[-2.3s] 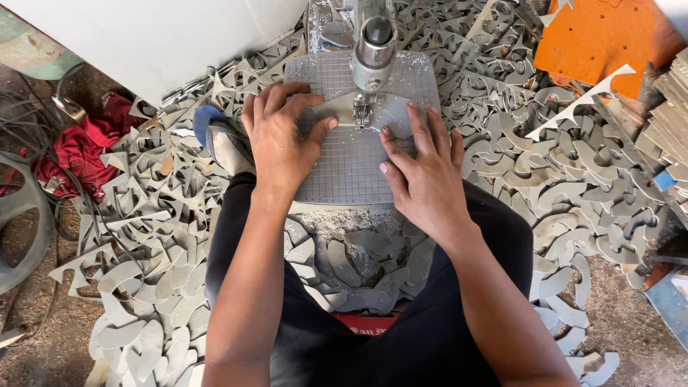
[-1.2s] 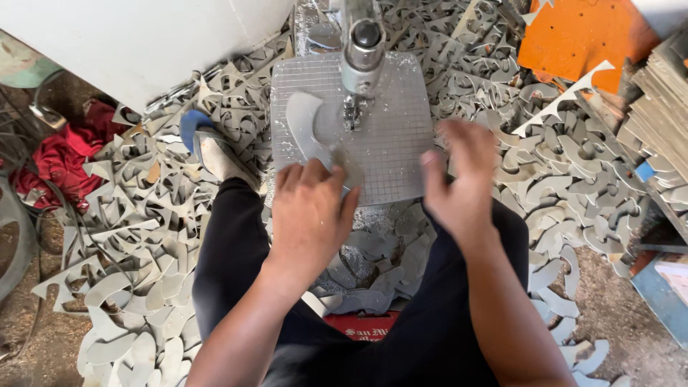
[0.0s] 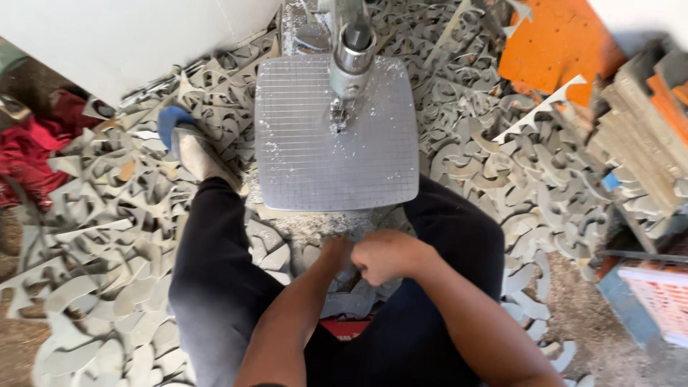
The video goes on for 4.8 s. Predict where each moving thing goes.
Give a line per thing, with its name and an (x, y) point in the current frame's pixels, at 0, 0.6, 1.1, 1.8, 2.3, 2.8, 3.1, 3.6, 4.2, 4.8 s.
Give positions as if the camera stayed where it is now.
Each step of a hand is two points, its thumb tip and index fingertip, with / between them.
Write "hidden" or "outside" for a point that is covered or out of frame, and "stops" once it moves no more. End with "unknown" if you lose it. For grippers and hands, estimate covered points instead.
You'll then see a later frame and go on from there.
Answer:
curved gray sheet piece: hidden hidden (373, 195) (356, 162) (436, 150) (388, 160) (361, 151) (359, 165) (358, 160) (357, 158)
left hand: (357, 260)/(357, 242) (368, 254)/(373, 248) (343, 207)/(355, 192) (327, 181)/(318, 161) (380, 204)/(361, 163) (392, 229)/(375, 185) (325, 188)/(334, 175) (341, 186)/(326, 159) (346, 179)/(324, 152) (347, 179)/(324, 151)
right hand: (373, 273)/(375, 270) (373, 262)/(377, 254) (422, 182)/(410, 176) (386, 181)/(391, 158) (438, 171)/(431, 192) (395, 197)/(385, 214) (404, 186)/(399, 183) (385, 197)/(387, 167) (383, 186)/(382, 163) (382, 185)/(383, 161)

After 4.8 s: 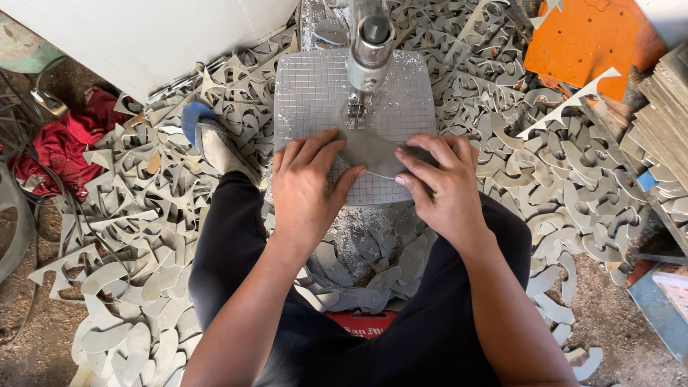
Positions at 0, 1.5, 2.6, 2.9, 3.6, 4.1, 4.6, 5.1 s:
curved gray sheet piece: (372, 152) (372, 149) (372, 150) (371, 147) (370, 143) (370, 141) (368, 140) (365, 137)
left hand: (362, 172)/(339, 145) (363, 164)/(338, 128) (365, 155)/(333, 99) (364, 153)/(335, 98) (361, 148)/(338, 90) (359, 141)/(338, 86) (354, 139)/(337, 89) (354, 134)/(346, 86)
right hand: (397, 179)/(398, 155) (384, 177)/(391, 161) (370, 173)/(398, 149) (367, 171)/(397, 151) (362, 166)/(393, 151) (360, 164)/(391, 150) (354, 159)/(385, 149) (348, 156)/(381, 148)

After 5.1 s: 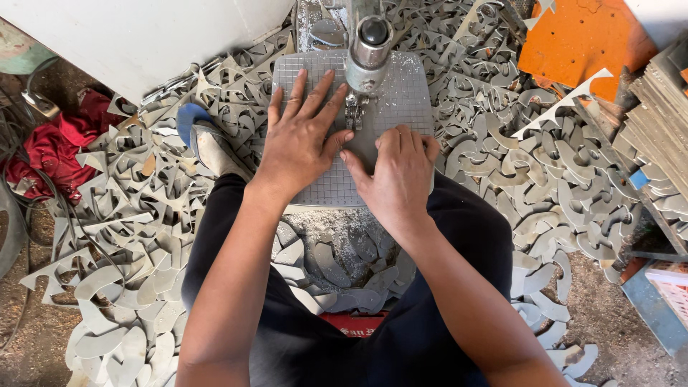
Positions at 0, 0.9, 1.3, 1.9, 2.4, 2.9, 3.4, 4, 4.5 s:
curved gray sheet piece: (363, 138) (358, 139) (358, 136) (353, 132) (355, 130) (348, 130) (344, 124) (341, 121) (341, 118)
left hand: (351, 135)/(343, 87) (371, 184)/(333, 113) (366, 178)/(333, 110) (348, 168)/(340, 102) (350, 167)/(339, 126) (345, 165)/(340, 118) (331, 153)/(326, 113) (330, 150)/(323, 118) (328, 142)/(323, 112)
right hand: (346, 157)/(379, 149) (368, 189)/(381, 153) (362, 187)/(380, 146) (345, 187)/(379, 122) (334, 179)/(375, 122) (349, 183)/(377, 126) (355, 179)/(375, 132) (358, 172)/(374, 129) (360, 171)/(372, 131)

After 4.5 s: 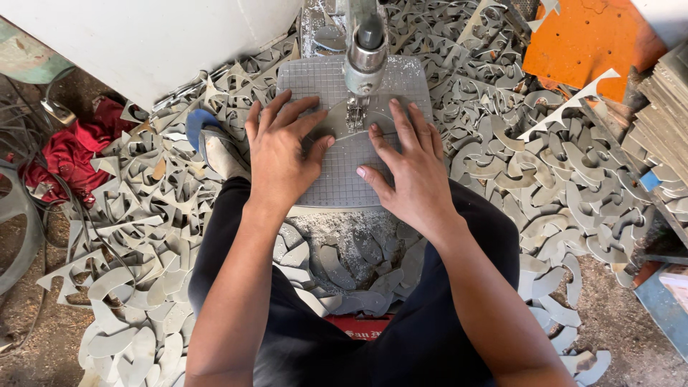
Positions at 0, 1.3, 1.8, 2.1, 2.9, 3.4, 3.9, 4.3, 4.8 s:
curved gray sheet piece: (342, 120) (334, 107) (324, 92) (302, 94) (574, 189) hidden hidden hidden hidden
small gray offcut: hidden (385, 117) (419, 126) hidden hidden hidden hidden hidden hidden
left hand: (330, 144)/(324, 116) (332, 116)/(325, 90) (325, 114)/(300, 101) (287, 128)/(269, 122) (365, 262)/(372, 239) (346, 260)/(346, 252) (343, 246)/(345, 240) (352, 261)/(358, 255) (381, 240)/(377, 227)
right hand: (361, 172)/(373, 133) (363, 166)/(370, 133) (410, 144)/(434, 133) (444, 140)/(473, 108) (634, 191)/(656, 186) (373, 269)/(390, 263) (371, 246)/(382, 233) (371, 242)/(380, 229) (440, 231)/(418, 219)

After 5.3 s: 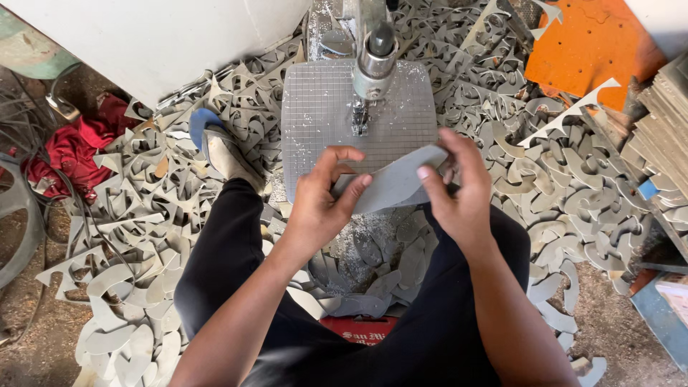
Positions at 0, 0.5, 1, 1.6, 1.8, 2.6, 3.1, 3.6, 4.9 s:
curved gray sheet piece: (391, 182) (386, 170) (371, 162) (371, 148) (372, 146) (368, 144) (368, 142) (366, 141) (360, 141)
left hand: (366, 182)/(355, 157) (333, 155)/(327, 144) (343, 179)/(326, 158) (347, 167)/(340, 158) (348, 165)/(341, 156) (348, 161)/(341, 155) (343, 157)/(340, 152) (341, 151)/(334, 146) (331, 131)/(325, 112)
right hand: (430, 167)/(448, 131) (412, 181)/(405, 166) (398, 177)/(403, 155) (393, 162)/(398, 136) (392, 158)/(397, 132) (391, 157)/(396, 129) (388, 156)/(398, 130) (383, 157)/(397, 132) (389, 168)/(394, 147)

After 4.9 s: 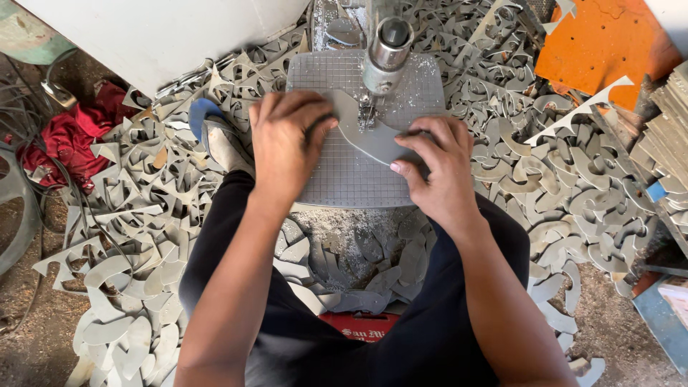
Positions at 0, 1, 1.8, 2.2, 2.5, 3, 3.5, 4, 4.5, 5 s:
curved gray sheet piece: (365, 138) (366, 134) (369, 130) (367, 129) (369, 129) (369, 127) (369, 124) (367, 122) (368, 119) (369, 115)
left hand: (336, 126)/(329, 106) (378, 153)/(337, 99) (368, 141)/(350, 87) (362, 137)/(344, 88) (365, 159)/(347, 113) (358, 160)/(347, 113) (370, 168)/(351, 111) (367, 166)/(348, 114) (366, 162)/(346, 115) (362, 156)/(343, 112)
right hand: (395, 166)/(401, 144) (382, 170)/(405, 140) (378, 178)/(402, 151) (365, 179)/(398, 149) (360, 175)/(399, 131) (355, 175)/(385, 124) (370, 179)/(386, 121) (372, 175)/(388, 120) stops

